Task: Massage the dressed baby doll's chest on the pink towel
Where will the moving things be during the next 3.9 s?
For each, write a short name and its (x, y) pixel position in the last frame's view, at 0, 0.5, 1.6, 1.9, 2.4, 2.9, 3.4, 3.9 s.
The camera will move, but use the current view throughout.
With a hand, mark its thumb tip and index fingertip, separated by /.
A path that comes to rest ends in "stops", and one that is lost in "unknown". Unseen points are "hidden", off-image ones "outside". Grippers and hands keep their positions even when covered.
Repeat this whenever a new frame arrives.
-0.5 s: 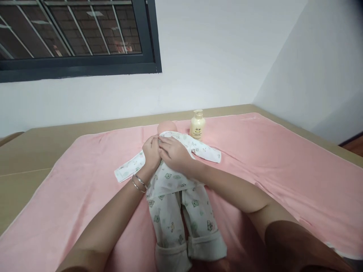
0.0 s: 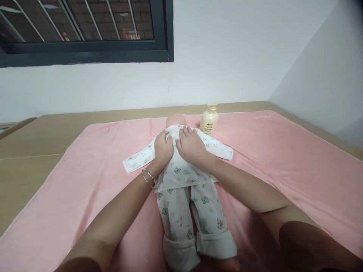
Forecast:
left hand: (169, 137)/(171, 132) (169, 137)/(172, 133) (166, 138)/(169, 133) (166, 138)/(168, 133) (174, 135)/(173, 133) (174, 137)/(175, 138) (175, 137)/(174, 141) (175, 137)/(174, 141)
right hand: (177, 141)/(178, 130) (174, 149)/(174, 135) (172, 149)/(171, 136) (179, 135)/(179, 131) (179, 138)/(183, 137) (180, 138)/(185, 139) (180, 138)/(186, 144) (181, 140)/(187, 146)

